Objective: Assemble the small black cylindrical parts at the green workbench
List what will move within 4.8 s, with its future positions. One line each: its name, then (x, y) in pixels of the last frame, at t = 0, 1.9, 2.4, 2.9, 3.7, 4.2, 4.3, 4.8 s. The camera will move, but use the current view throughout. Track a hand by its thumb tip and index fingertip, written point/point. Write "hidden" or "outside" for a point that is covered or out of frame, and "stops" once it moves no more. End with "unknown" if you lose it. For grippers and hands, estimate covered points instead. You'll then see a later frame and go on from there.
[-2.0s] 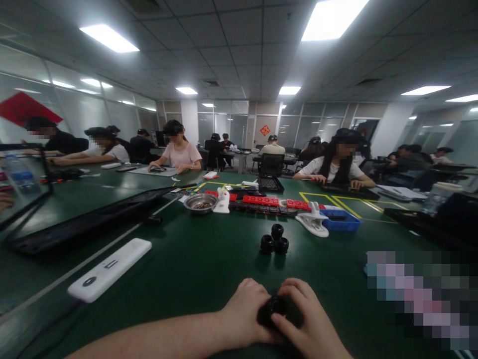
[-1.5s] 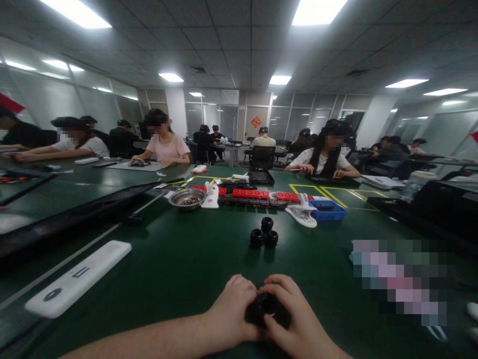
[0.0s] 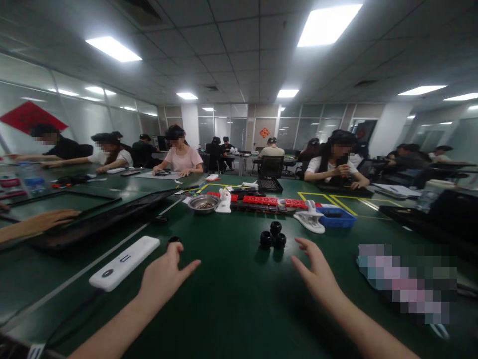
small black cylindrical part: (174, 243) (174, 243) (182, 243) (268, 301) stops
left hand: (198, 258)/(184, 251) (184, 242)/(159, 227) (193, 249)/(182, 250) (274, 326)/(268, 298) (274, 330)/(266, 301) stops
right hand: (294, 253)/(294, 238) (287, 221)/(288, 219) (292, 221)/(292, 221) (261, 311)/(262, 291) (273, 308)/(269, 290) (275, 306)/(272, 295) (279, 310)/(266, 291) (281, 308)/(266, 288)

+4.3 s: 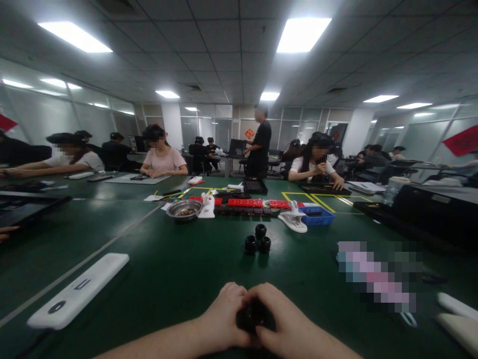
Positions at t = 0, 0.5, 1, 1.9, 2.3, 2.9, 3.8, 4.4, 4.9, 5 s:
right hand: (263, 328)/(249, 308) (264, 326)/(249, 305) (260, 326)/(251, 297) (258, 321)/(254, 293) (262, 331)/(247, 298) (254, 325)/(255, 303) (254, 334)/(250, 291) (254, 321)/(254, 284) (253, 324)/(252, 287) (253, 327)/(250, 296)

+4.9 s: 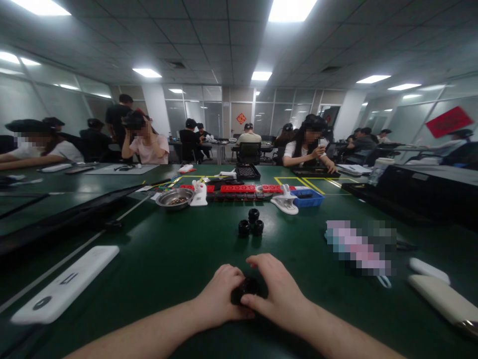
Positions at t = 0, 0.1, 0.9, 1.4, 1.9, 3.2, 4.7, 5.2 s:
right hand: (246, 299)/(245, 267) (246, 302)/(243, 275) (248, 301)/(243, 270) (248, 300)/(242, 268) (250, 299)/(242, 271) (255, 293)/(246, 272) (247, 301)/(244, 274) (246, 303)/(245, 281)

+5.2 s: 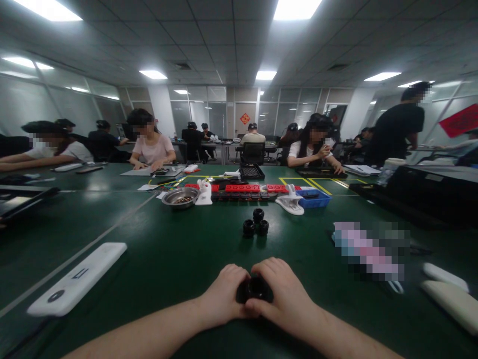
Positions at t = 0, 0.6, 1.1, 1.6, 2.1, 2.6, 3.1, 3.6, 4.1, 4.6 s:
right hand: (253, 303)/(251, 281) (255, 299)/(252, 286) (254, 304)/(253, 287) (254, 300)/(253, 285) (254, 302)/(250, 285) (260, 302)/(246, 281) (263, 298)/(247, 279) (260, 299)/(250, 275) (256, 304)/(245, 280) (260, 294)/(250, 271)

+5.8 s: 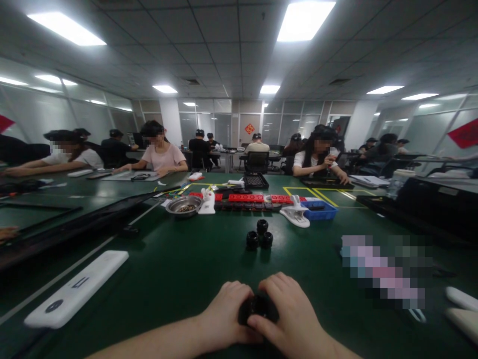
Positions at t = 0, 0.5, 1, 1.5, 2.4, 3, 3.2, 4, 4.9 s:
right hand: (254, 314)/(259, 299) (259, 318)/(251, 304) (258, 317)/(256, 307) (259, 316)/(257, 303) (268, 318)/(251, 286) (261, 311)/(257, 291) (260, 320)/(254, 307) (263, 318)/(258, 306) (264, 323)/(253, 305)

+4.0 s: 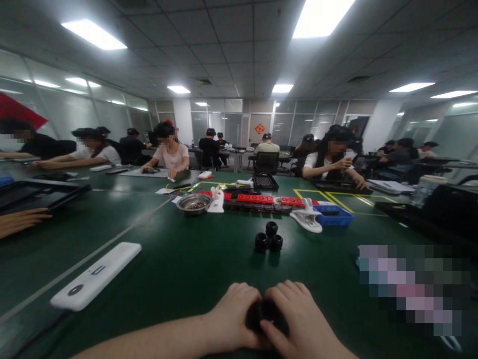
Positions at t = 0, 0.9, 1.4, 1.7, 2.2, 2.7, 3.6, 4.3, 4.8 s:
small black cylindrical part: (264, 316) (263, 319) (264, 316) (265, 318) (266, 317) (235, 277) (153, 264) stops
small black cylindrical part: (271, 228) (271, 228) (271, 228) (271, 228) (271, 228) (271, 228) (271, 228) (276, 230) (299, 309)
left hand: (268, 348)/(258, 312) (268, 348)/(260, 311) (267, 348)/(260, 308) (267, 346)/(260, 312) (266, 342)/(259, 314) (240, 290)/(228, 282) (170, 269)/(147, 274) (295, 335)/(290, 320) (296, 351)/(284, 304)
right hand: (273, 325)/(267, 311) (274, 330)/(262, 310) (278, 330)/(260, 291) (272, 327)/(261, 308) (263, 322)/(269, 307) (275, 294)/(273, 271) (285, 267)/(282, 256) (274, 226)/(277, 229) (308, 317)/(295, 304)

